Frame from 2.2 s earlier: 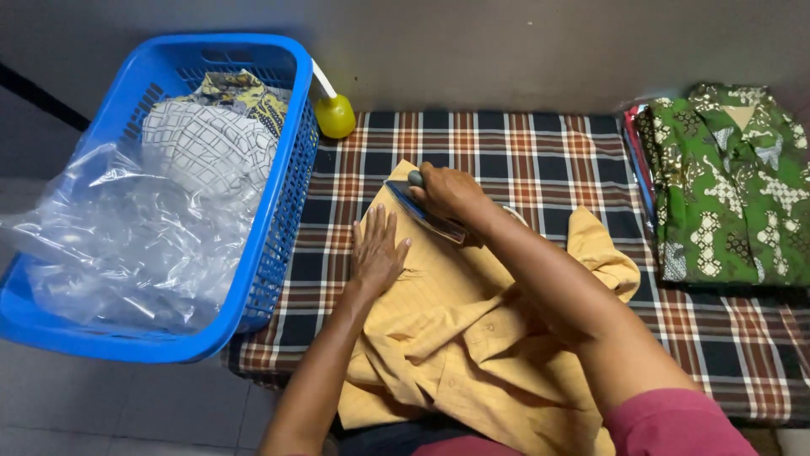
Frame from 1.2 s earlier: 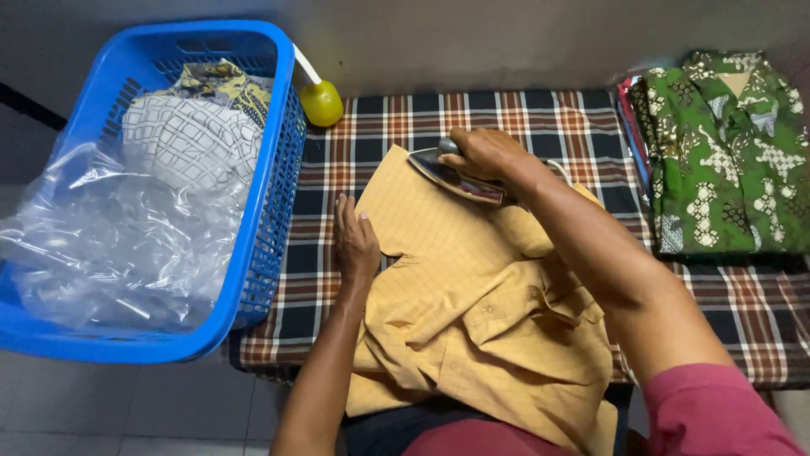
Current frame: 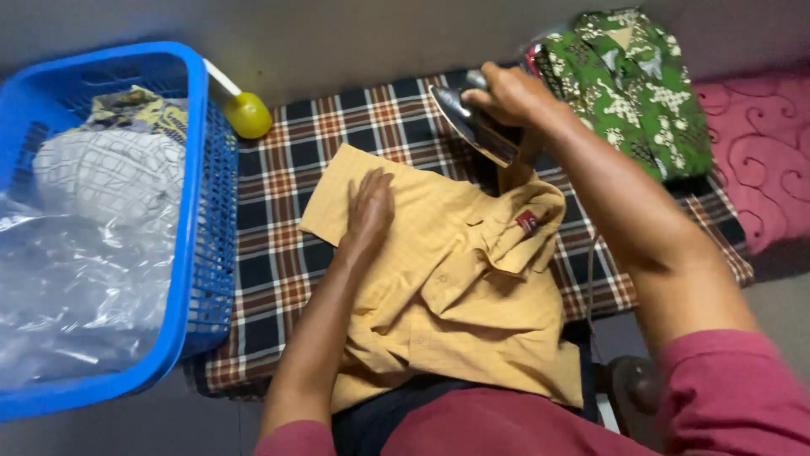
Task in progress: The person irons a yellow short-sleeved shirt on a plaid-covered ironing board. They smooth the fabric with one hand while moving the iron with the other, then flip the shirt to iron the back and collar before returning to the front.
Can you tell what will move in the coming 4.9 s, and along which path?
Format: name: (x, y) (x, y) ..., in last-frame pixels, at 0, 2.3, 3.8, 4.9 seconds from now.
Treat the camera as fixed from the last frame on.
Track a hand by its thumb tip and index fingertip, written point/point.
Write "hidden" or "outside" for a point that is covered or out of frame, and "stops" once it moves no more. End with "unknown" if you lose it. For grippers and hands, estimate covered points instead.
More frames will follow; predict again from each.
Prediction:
yellow short-sleeved shirt: (443, 281) (412, 188) (400, 161) (408, 170)
clothes iron: (486, 127) (620, 204) stops
left hand: (389, 190)/(391, 175) (253, 26)/(240, 21) (273, 149)/(256, 136) (298, 246)/(271, 237)
right hand: (462, 98)/(488, 87) (572, 5)/(576, 14) (535, 104)/(542, 94) (551, 209)/(553, 202)

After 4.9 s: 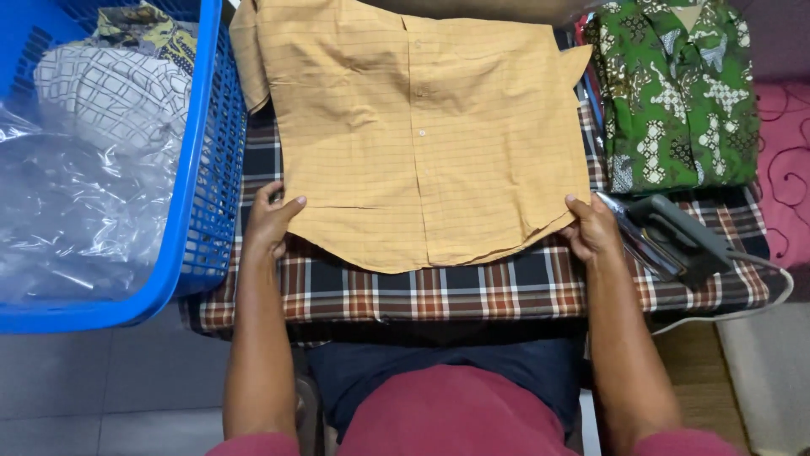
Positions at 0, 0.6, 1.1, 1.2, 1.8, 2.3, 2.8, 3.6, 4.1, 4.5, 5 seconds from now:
yellow short-sleeved shirt: (424, 133) (425, 183) (424, 192) (421, 192) (425, 199) (428, 168) (431, 175) (423, 165) (424, 159) (425, 158) (421, 165)
clothes iron: (668, 238) (668, 238) (668, 238) (668, 238) (668, 238) (668, 238) (668, 238) (668, 238) (668, 238) (668, 238) (641, 233)
left hand: (299, 198)/(272, 185) (289, 225)/(275, 208) (328, 81)/(324, 82) (329, 108)/(326, 118) (307, 96)/(304, 93) outside (315, 83)/(309, 96) (342, 172)/(326, 150) (294, 251)/(282, 260) (294, 256)/(285, 256) (476, 334)/(486, 270)
right hand: (568, 196)/(571, 189) (596, 241)/(597, 233) (507, 81)/(506, 70) (507, 112)/(511, 106) (514, 104)/(517, 101) (549, 1)/outside (540, 31)/(562, 26) (505, 155)/(518, 133) (589, 254)/(605, 253) (590, 270)/(589, 278) (648, 228)/(685, 201)

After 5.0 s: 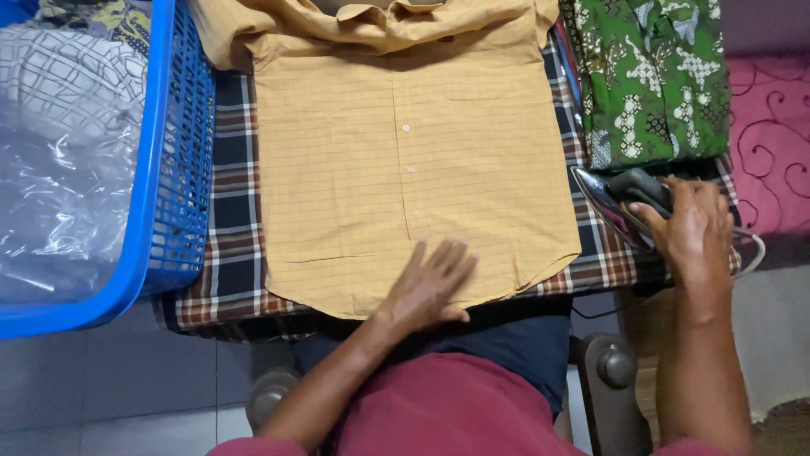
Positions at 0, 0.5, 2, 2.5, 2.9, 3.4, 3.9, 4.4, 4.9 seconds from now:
clothes iron: (630, 209) (628, 218) (535, 122) (496, 121) (467, 173) (472, 213) (397, 199) (324, 193) (317, 252)
left hand: (467, 320)/(476, 256) (453, 260)/(459, 234) (468, 163)/(452, 134) (476, 200)/(465, 167) (478, 308)/(479, 266) (282, 260)/(257, 241) (280, 272)/(271, 268) (287, 278)/(272, 277) (284, 288)/(269, 279)
right hand: (635, 207)/(670, 180) (642, 208)/(659, 202) (548, 97)/(561, 85) (495, 100)/(505, 83) (458, 151)/(470, 139) (468, 191)/(480, 178) (413, 177)/(419, 155) (309, 175)/(315, 157) (308, 244)/(315, 232)

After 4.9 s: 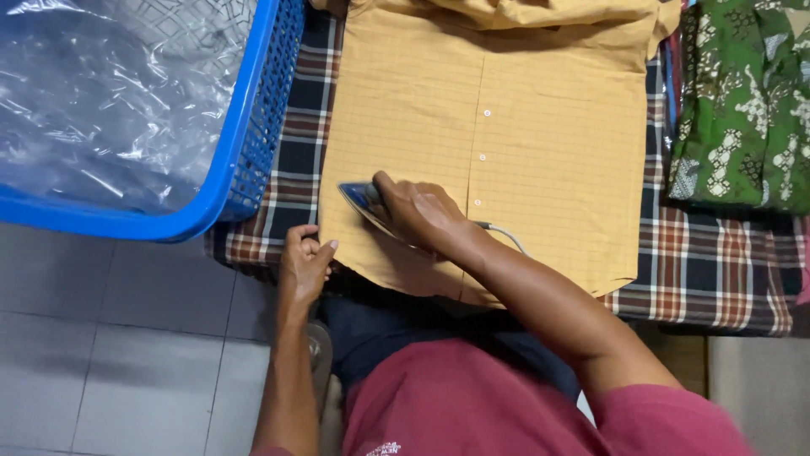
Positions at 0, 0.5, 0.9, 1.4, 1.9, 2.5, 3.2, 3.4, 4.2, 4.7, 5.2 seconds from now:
clothes iron: (395, 218) (386, 255) (405, 192) (422, 76) (403, 67) (430, 100) (462, 310) (523, 271) (483, 321) (570, 215) (577, 240)
left hand: (332, 244)/(316, 231) (288, 235)/(281, 222) (365, 190)/(347, 157) (381, 199)/(350, 167) (381, 198)/(351, 165) (374, 196)/(348, 166) (379, 162)/(379, 143) (420, 186)/(425, 169) (486, 262)/(476, 244) (499, 269)/(497, 231) (508, 224)/(497, 185)
right hand: (379, 206)/(386, 196) (360, 259)/(364, 240) (391, 174)/(399, 158) (405, 41)/(422, 23) (383, 34)/(390, 15) (410, 60)/(428, 44) (455, 307)/(449, 281) (544, 275)/(551, 229) (510, 323)/(509, 276) (568, 205)/(577, 183) (583, 229)/(587, 204)

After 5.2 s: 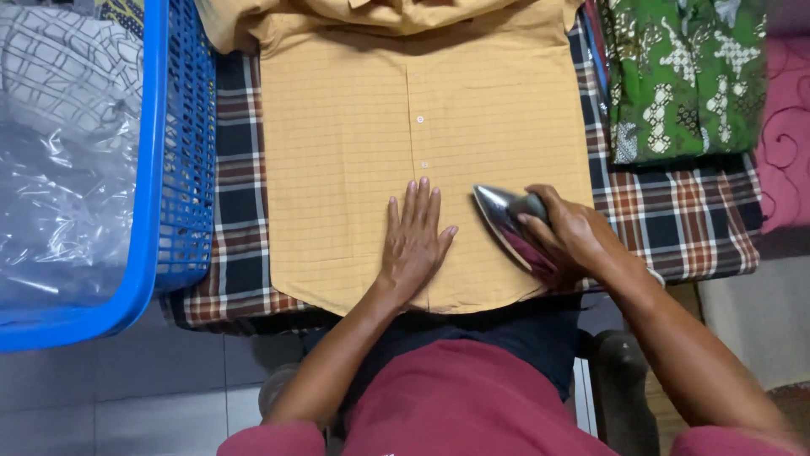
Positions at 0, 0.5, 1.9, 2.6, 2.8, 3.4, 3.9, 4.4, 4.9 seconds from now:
clothes iron: (524, 231) (483, 118) (487, 192) (520, 179) (542, 111) (573, 141) (535, 227) (427, 252) (362, 261)
left hand: (456, 229)/(438, 192) (458, 232)/(437, 193) (458, 311)/(451, 263) (469, 172)/(448, 140) (467, 173)/(446, 139) (465, 175)/(446, 140) (368, 240)/(346, 208) (289, 264)/(259, 252) (287, 266)/(271, 264)
right hand: (527, 220)/(528, 193) (471, 87)/(479, 67) (477, 177)/(481, 157) (514, 156)/(524, 135) (535, 79)/(552, 62) (573, 106)/(593, 91) (535, 226)/(525, 203) (414, 251)/(412, 234) (343, 256)/(342, 243)

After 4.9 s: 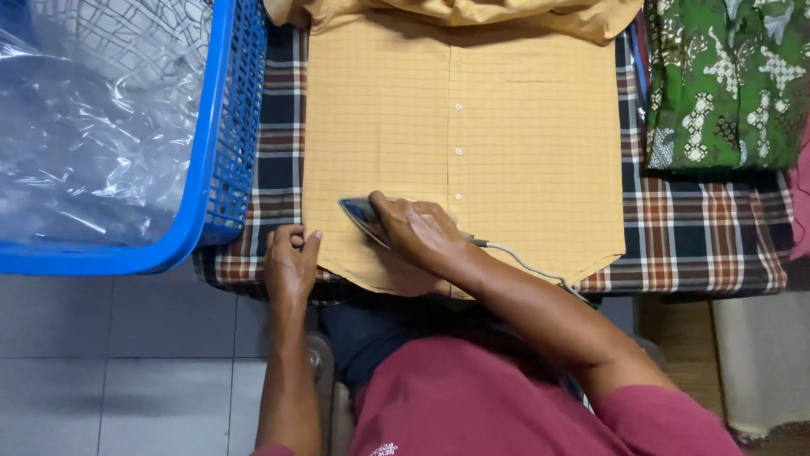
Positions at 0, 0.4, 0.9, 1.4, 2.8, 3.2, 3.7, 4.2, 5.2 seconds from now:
yellow short-sleeved shirt: (458, 129) (458, 129) (458, 129) (458, 129) (458, 129) (458, 129) (458, 129) (458, 129) (469, 197)
clothes iron: (395, 231) (394, 191) (396, 80) (357, 188) (561, 226) (555, 138) (669, 238) (726, 230) (725, 225)
left hand: (316, 234)/(301, 231) (319, 239)/(300, 228) (317, 242)/(303, 231) (297, 239)/(293, 231) (505, 230)/(488, 189) (502, 234)/(486, 192) (315, 203)/(298, 187) (316, 197)/(306, 197) (306, 312)/(314, 305)
right hand: (377, 224)/(377, 212) (377, 172)/(383, 160) (371, 38)/(382, 26) (336, 176)/(336, 157) (564, 209)/(574, 193) (556, 106)/(573, 90) (678, 230)/(678, 208) (711, 202)/(735, 187) (668, 314)/(658, 315)

